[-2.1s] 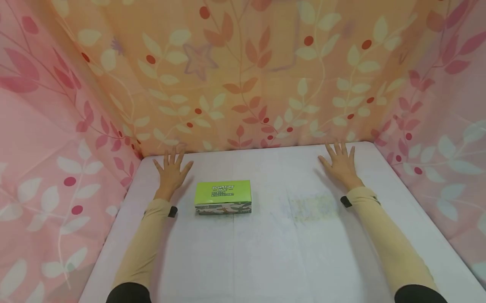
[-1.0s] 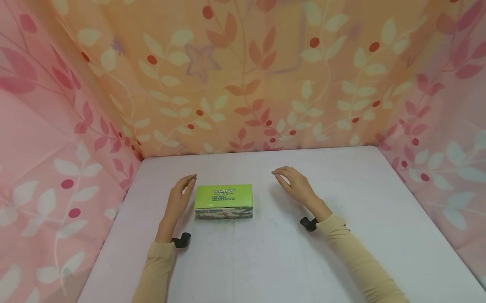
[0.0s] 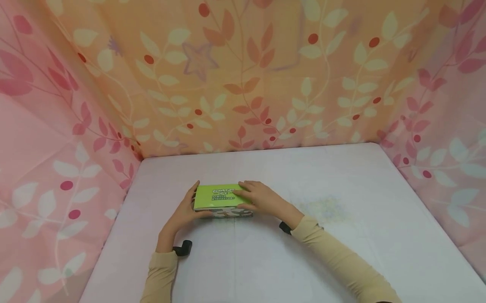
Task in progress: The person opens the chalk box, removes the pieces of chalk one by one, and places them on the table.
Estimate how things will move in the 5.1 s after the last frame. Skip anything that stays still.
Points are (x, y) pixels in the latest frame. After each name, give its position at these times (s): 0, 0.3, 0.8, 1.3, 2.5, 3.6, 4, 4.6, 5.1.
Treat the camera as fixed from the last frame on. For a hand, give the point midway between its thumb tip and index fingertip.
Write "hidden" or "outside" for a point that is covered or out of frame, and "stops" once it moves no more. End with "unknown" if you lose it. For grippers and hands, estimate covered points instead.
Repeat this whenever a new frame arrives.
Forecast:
left hand: (203, 198) (204, 198) (204, 199) (203, 199) (203, 198) (203, 196) (207, 195) (202, 192) (189, 188)
right hand: (235, 201) (235, 199) (234, 194) (237, 176) (247, 159) (242, 174) (229, 197) (240, 189) (257, 184)

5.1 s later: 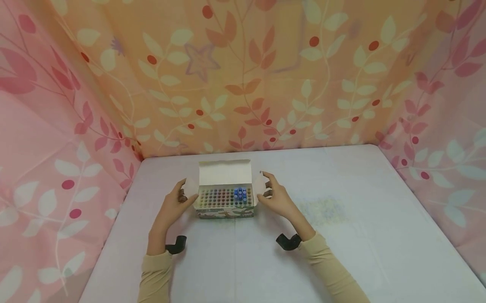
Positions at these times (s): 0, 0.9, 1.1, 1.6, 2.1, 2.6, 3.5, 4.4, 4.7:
left hand: (190, 188) (187, 193) (188, 195) (194, 195) (193, 194) (203, 189) (228, 194) (226, 195) (224, 197)
right hand: (258, 184) (264, 192) (263, 195) (259, 199) (258, 199) (258, 190) (235, 190) stops

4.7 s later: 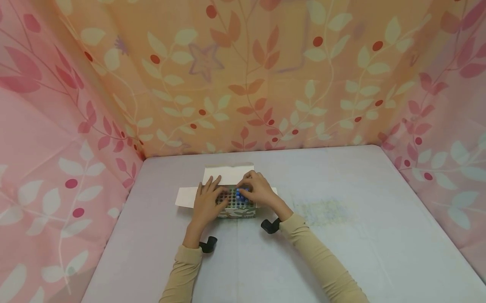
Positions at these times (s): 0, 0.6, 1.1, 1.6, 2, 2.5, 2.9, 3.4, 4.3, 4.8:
light blue chalk stick: hidden (239, 193) (242, 180) (261, 181) (280, 187) (293, 197) (292, 208) (291, 214) stops
right hand: (236, 190) (236, 189) (242, 173) (264, 172) (281, 176) (293, 186) (291, 197) (289, 203) (288, 199) (279, 190)

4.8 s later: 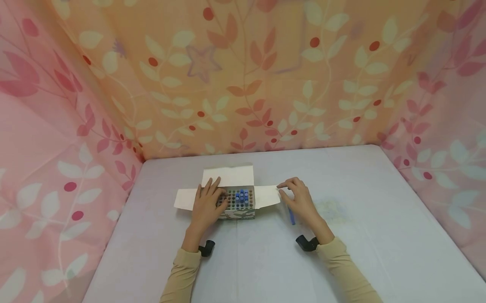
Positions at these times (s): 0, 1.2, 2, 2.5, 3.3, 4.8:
dark blue chalk stick: hidden hidden (238, 196) (239, 191) (257, 188) (297, 197)
right hand: (278, 191) (237, 196) (235, 196) (238, 187) (259, 179) (298, 185)

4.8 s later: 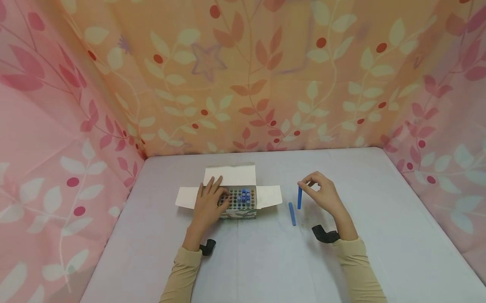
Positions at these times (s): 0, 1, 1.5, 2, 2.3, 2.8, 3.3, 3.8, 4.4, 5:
dark blue chalk stick: (300, 198) (300, 213) stops
right hand: (301, 186) (298, 201) (297, 204) (298, 202) (295, 196) (285, 189) (260, 193) (241, 200) (238, 200) (240, 193)

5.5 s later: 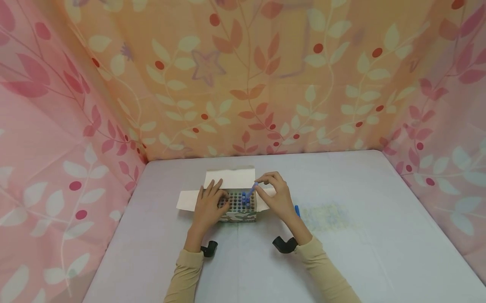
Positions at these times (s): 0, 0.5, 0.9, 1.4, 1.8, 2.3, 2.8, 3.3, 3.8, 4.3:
lavender-blue chalk stick: (252, 190) (273, 186) (293, 189) (305, 194) (308, 206) (306, 215) stops
right hand: (255, 186) (277, 181) (296, 181) (308, 185) (307, 196) (304, 205) (303, 206) (303, 206) (297, 193) (276, 190)

